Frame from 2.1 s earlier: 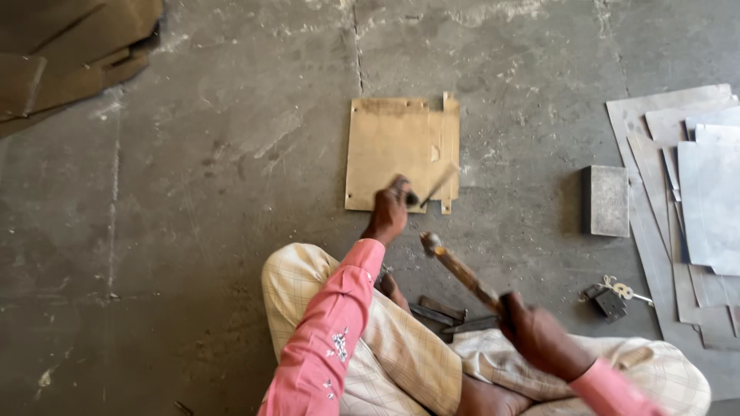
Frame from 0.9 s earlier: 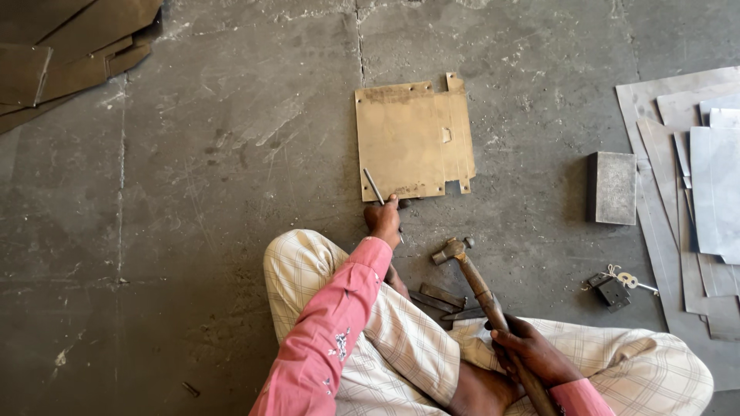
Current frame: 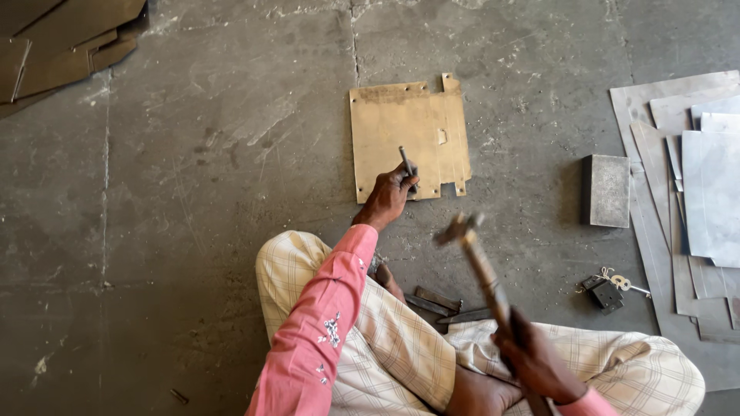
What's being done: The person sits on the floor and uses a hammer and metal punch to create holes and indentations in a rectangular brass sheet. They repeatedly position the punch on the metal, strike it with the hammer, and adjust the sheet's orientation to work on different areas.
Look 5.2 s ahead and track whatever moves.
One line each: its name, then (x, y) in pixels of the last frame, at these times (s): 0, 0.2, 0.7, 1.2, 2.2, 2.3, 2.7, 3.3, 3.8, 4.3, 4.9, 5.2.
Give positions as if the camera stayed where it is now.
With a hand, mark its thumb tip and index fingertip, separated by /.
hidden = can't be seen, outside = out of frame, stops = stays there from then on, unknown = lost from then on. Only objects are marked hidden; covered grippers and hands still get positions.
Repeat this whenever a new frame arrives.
square brass sheet with punched holes: (409, 141) (409, 141) (409, 141) (409, 141) (410, 141) (406, 140) (389, 108) (392, 120) (393, 125) (393, 126) (428, 133) (428, 130)
ball-peen hammer with wooden handle: (493, 291) (674, 282) (681, 270) (506, 267) (493, 302) (493, 302) (493, 302) (519, 236) (637, 271) (495, 219) (536, 219) (587, 230)
thin metal punch: (407, 165) (412, 172) (420, 178) (432, 166) (417, 281) stops
rectangular steel block: (607, 191) (607, 191) (607, 191) (607, 191) (607, 174) (590, 175) (462, 158) (447, 150) stops
left hand: (416, 177)/(415, 172) (420, 183)/(417, 177) (421, 188)/(421, 183) (427, 178)/(430, 179) (376, 156)/(359, 158) (368, 146)/(360, 153) (369, 132)/(356, 130) (373, 142)/(356, 143) (377, 144)/(359, 146) (378, 146)/(359, 151) (407, 149)/(387, 150) (409, 151)/(388, 152)
right hand: (497, 335)/(498, 320) (567, 296)/(544, 290) (558, 284)/(555, 276) (501, 309)/(504, 299) (572, 207)/(617, 184) (560, 210)/(596, 184) (454, 216)/(486, 185) (501, 266)/(515, 259) (526, 237)/(516, 238) (501, 238)/(510, 241) (526, 249)/(535, 249) (523, 249)/(522, 258)

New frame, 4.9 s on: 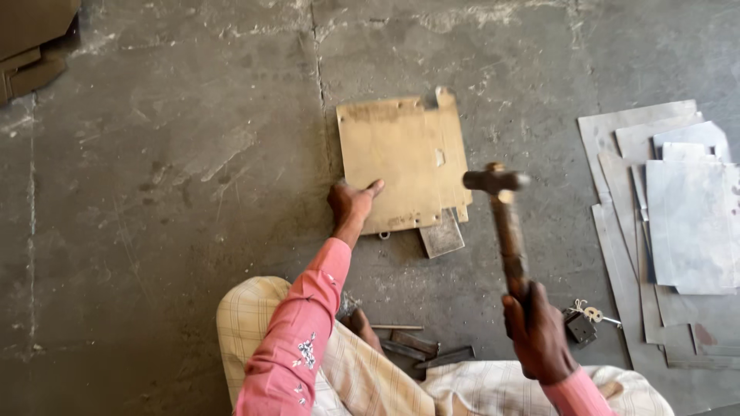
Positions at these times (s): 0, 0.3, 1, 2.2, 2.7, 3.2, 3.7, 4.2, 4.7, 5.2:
square brass sheet with punched holes: (402, 164) (402, 161) (403, 159) (415, 162) (413, 167) (391, 141) (385, 153) (389, 147) (386, 155) (380, 156)
ball-peen hammer with wooden handle: (512, 252) (564, 267) (504, 263) (487, 256) (473, 270) (508, 274) (603, 320) (489, 256) (479, 255) (477, 265)
left hand: (380, 180)/(357, 180) (382, 182)/(359, 182) (384, 185)/(359, 186) (397, 186)/(368, 191) (397, 186)/(369, 188) (390, 194)/(387, 189) (403, 205)/(386, 193) (405, 202)/(383, 200) (403, 207)/(382, 200) (397, 208)/(374, 192)
right hand: (511, 297)/(519, 296) (510, 303)/(509, 311) (497, 302)/(511, 300) (492, 302)/(506, 299) (487, 307)/(504, 306) (508, 316)/(515, 322) (516, 313)/(514, 307) (492, 297)/(503, 289) (488, 293)/(502, 295) (486, 298)/(504, 299)

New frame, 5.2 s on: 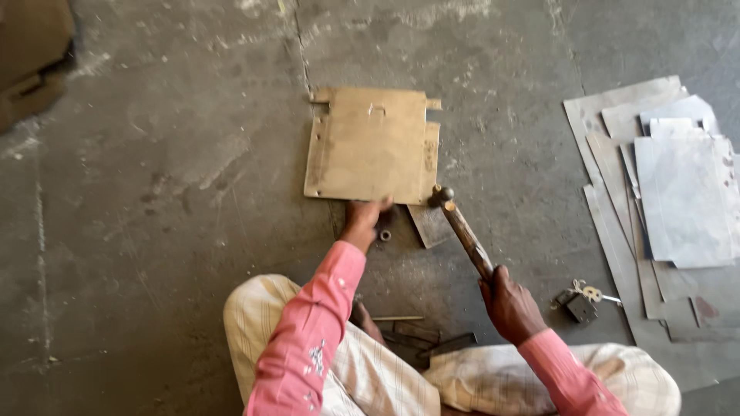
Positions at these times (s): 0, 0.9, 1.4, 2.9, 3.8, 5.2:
square brass sheet with punched holes: (373, 144) (412, 125) (397, 120) (402, 127) (387, 134) (414, 127)
ball-peen hammer with wooden handle: (473, 247) (485, 257) (486, 273) (472, 238) (479, 235) (499, 226)
left hand: (392, 194)/(369, 180) (388, 175)/(382, 164) (381, 165)/(378, 154) (402, 181)/(388, 180) (361, 176)/(349, 168) (395, 182)/(375, 176)
right hand: (480, 276)/(497, 276) (485, 293)/(491, 301) (480, 299)/(480, 304) (482, 271)/(494, 270) (480, 273)/(493, 275) (488, 269)/(504, 267)

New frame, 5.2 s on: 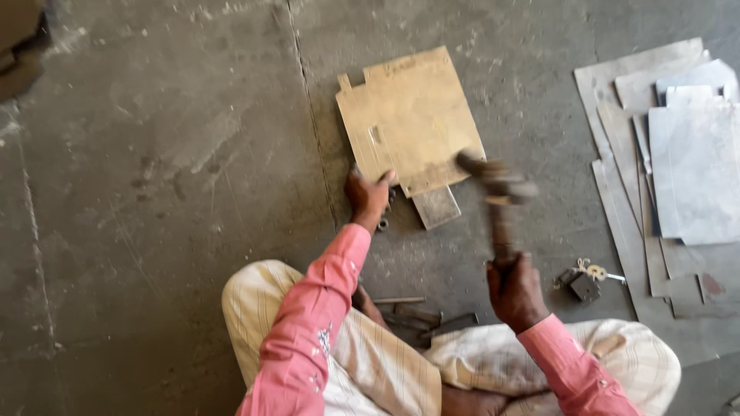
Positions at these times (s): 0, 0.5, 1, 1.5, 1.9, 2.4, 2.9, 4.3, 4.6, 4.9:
square brass sheet with punched holes: (412, 121) (429, 126) (429, 126) (429, 132) (374, 104) (372, 108) (372, 104) (297, 155) (363, 146) (504, 224)
ball-peen hammer with wooden handle: (502, 225) (644, 288) (492, 234) (485, 235) (509, 246) (544, 217) (462, 222) (510, 291) stops
rectangular steel block: (435, 205) (435, 205) (435, 205) (435, 205) (435, 205) (435, 205) (435, 205) (417, 214) (424, 228) (424, 228)
left hand: (393, 179)/(373, 174) (399, 181)/(385, 174) (402, 181)/(388, 174) (394, 177)/(388, 172) (392, 168)/(382, 155) (394, 170)/(380, 157) (396, 168)/(381, 160) (325, 197)/(316, 181) (365, 207)/(359, 188) (406, 249)/(417, 235)
right hand: (491, 270)/(508, 268) (528, 287)/(533, 284) (492, 272)/(502, 265) (492, 273)/(506, 274) (505, 290)/(513, 294) (494, 256)/(493, 261) (476, 253)/(489, 255) (399, 231)/(408, 205) (438, 232)/(435, 214) (539, 275)/(543, 258)

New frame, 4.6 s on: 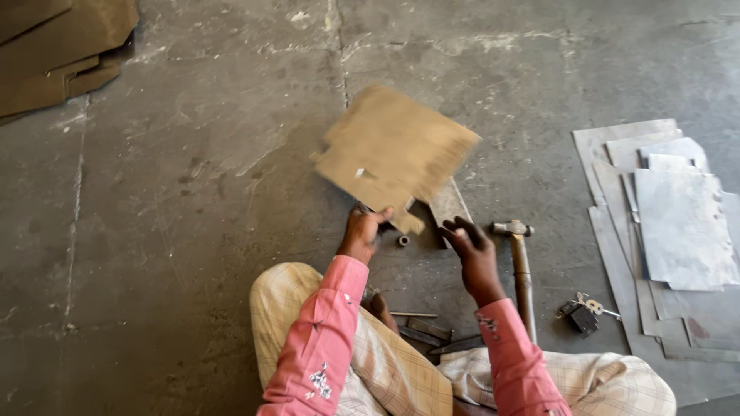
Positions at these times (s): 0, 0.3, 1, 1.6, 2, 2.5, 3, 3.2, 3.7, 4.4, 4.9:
square brass sheet with punched holes: (395, 153) (514, 227) outside outside hidden hidden hidden hidden hidden hidden hidden
notched metal sheet with rust spots: (683, 226) (683, 226) (683, 226) (538, 173) (359, 157) (375, 163) stops
ball-peen hammer with wooden handle: (521, 283) (521, 283) (521, 283) (521, 283) (518, 295) (484, 242) (468, 237) (474, 236) (492, 234) (478, 228) (471, 242)
left hand: (391, 208)/(386, 192) (429, 244)/(437, 234) (369, 214)/(370, 215) (434, 229)/(432, 219) (379, 200)/(373, 190) (391, 201)/(378, 189) (392, 199)/(382, 188) (375, 195)/(370, 184) (368, 186)/(346, 183) stops
right hand: (457, 229)/(453, 216) (546, 272)/(549, 259) outside/(716, 322) (574, 232)/(569, 223) (497, 287)/(523, 262) (486, 282)/(499, 248) (472, 273)/(479, 239) (479, 272)/(490, 238) (489, 276)/(509, 244) (482, 268)/(490, 236) (479, 279)/(485, 247)

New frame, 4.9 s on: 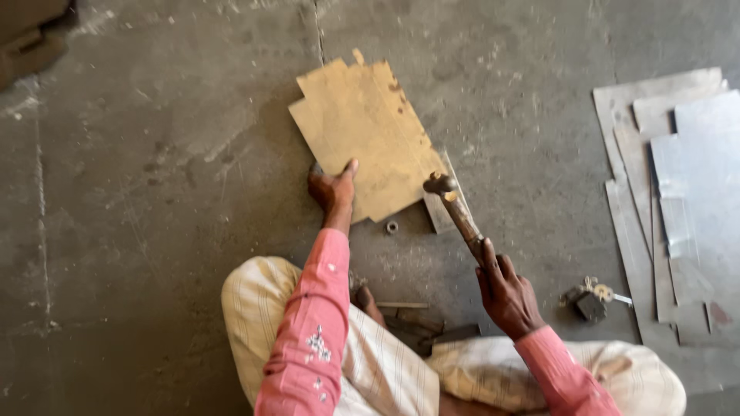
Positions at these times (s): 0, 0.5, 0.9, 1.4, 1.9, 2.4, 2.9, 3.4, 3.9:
notched metal sheet with rust spots: (364, 140) (368, 181) (371, 190) (372, 193) (376, 197) (375, 200) (374, 214) (375, 211) (375, 204)
ball-peen hammer with wooden handle: (468, 231) (516, 226) (488, 207) (478, 197) (476, 212) (477, 226) (506, 206) (470, 210) (472, 198)
left hand: (354, 159)/(333, 156) (343, 150)/(316, 144) (350, 158)/(326, 145) (354, 161)/(325, 147) (354, 159)/(328, 147) (352, 156)/(324, 143) (390, 167)/(365, 159) stops
right hand: (477, 269)/(484, 235) (514, 267)/(535, 232) (488, 244)/(503, 209) (479, 238)/(490, 204) (484, 249)/(493, 213) (486, 256)/(493, 221) (506, 254)/(525, 221) (483, 249)/(493, 214) (486, 239)/(496, 204)

